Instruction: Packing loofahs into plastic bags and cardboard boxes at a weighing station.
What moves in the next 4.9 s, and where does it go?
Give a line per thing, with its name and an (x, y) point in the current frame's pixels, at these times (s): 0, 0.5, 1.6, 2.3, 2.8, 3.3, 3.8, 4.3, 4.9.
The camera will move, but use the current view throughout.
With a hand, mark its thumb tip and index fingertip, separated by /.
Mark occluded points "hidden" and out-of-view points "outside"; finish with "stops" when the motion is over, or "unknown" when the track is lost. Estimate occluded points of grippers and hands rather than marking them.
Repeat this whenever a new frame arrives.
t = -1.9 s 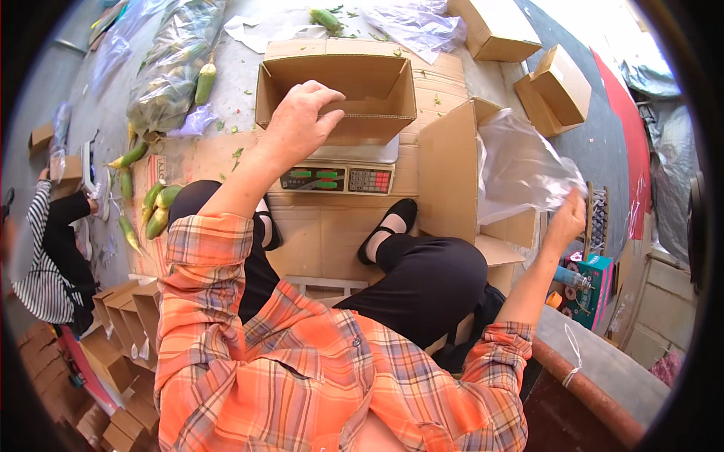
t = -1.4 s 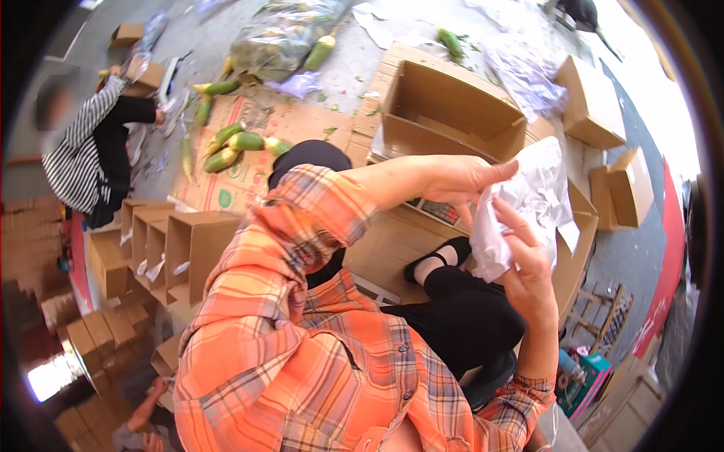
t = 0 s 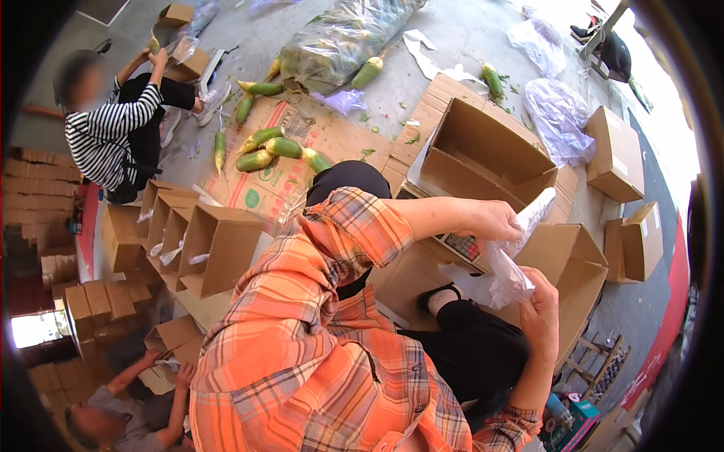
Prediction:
clear plastic bag: (509, 254) (574, 280) (561, 311) (563, 299) (543, 328) hidden hidden hidden hidden
left hand: (519, 237)/(514, 246) (516, 238)/(509, 239) (486, 227)/(485, 218) (471, 227)/(469, 215) (471, 230)/(467, 216) (489, 226)/(484, 212) (464, 236)/(472, 224) (330, 249)/(332, 243) (321, 274)/(320, 273)
right hand: (519, 286)/(515, 275) (628, 330)/(636, 322) (603, 327)/(605, 317) (547, 327)/(544, 322) (555, 296)/(554, 288) (572, 294)/(571, 284) (556, 293)/(556, 279) (513, 266)/(512, 251) (515, 254)/(513, 242)

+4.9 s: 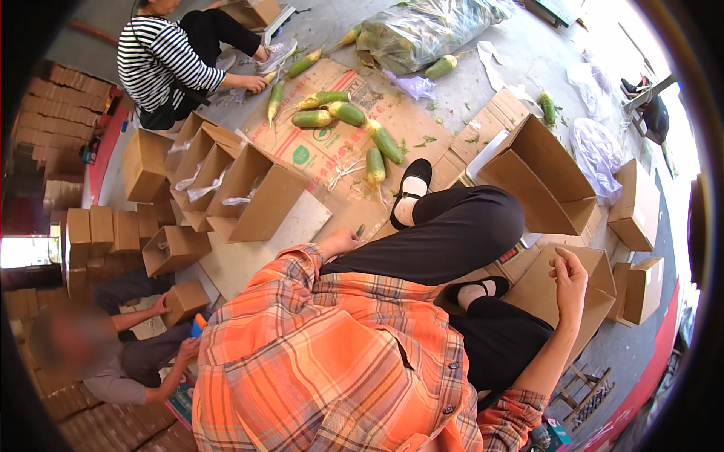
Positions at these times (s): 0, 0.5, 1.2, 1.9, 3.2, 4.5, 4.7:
cardboard box with plastic bag inside: (257, 193) (257, 193) (257, 193) (257, 193) (257, 193) (251, 205) (249, 209)
left hand: (359, 245)/(356, 244) (354, 246)/(352, 246) (353, 245)/(352, 245) (354, 243)/(349, 242) (348, 239)/(347, 238) (249, 224)/(241, 222) (247, 231)/(239, 228)

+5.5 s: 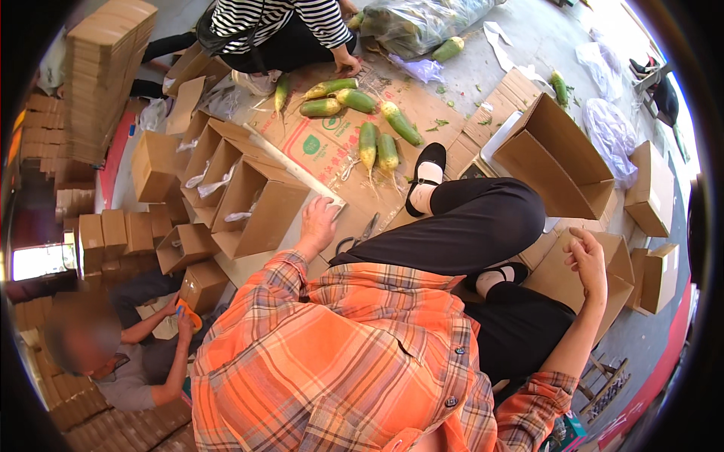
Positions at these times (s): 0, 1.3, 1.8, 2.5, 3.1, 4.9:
left hand: (334, 223)/(337, 208) (350, 240)/(353, 236) (359, 237)/(361, 233) (368, 237)/(369, 233) (363, 222)/(365, 220) (375, 187)/(371, 191)
right hand: (574, 240)/(570, 231) (571, 240)/(569, 230) (570, 239)/(568, 230) (568, 220)/(567, 211) (567, 195)/(568, 183) (571, 200)/(574, 185)

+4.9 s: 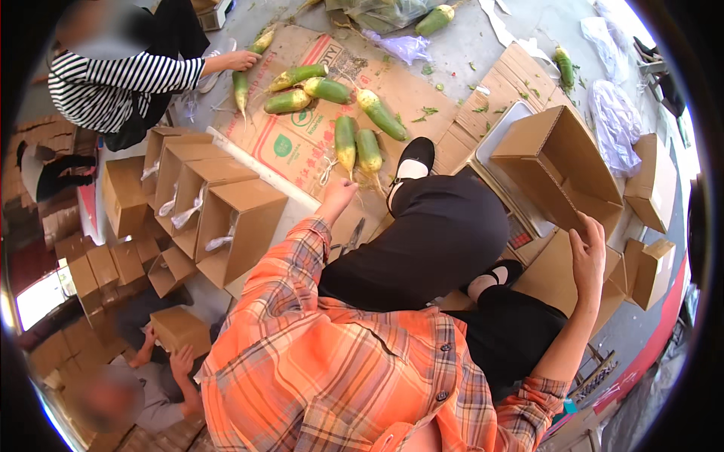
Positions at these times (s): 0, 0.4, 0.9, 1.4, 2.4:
green radish-like vegetable with long root: (345, 142) (345, 142) (345, 140) (336, 142) (290, 69)
left hand: (357, 187)/(353, 190) (372, 165)/(356, 167) (356, 149)/(334, 149) (331, 139)/(331, 145) (282, 63)/(291, 71)

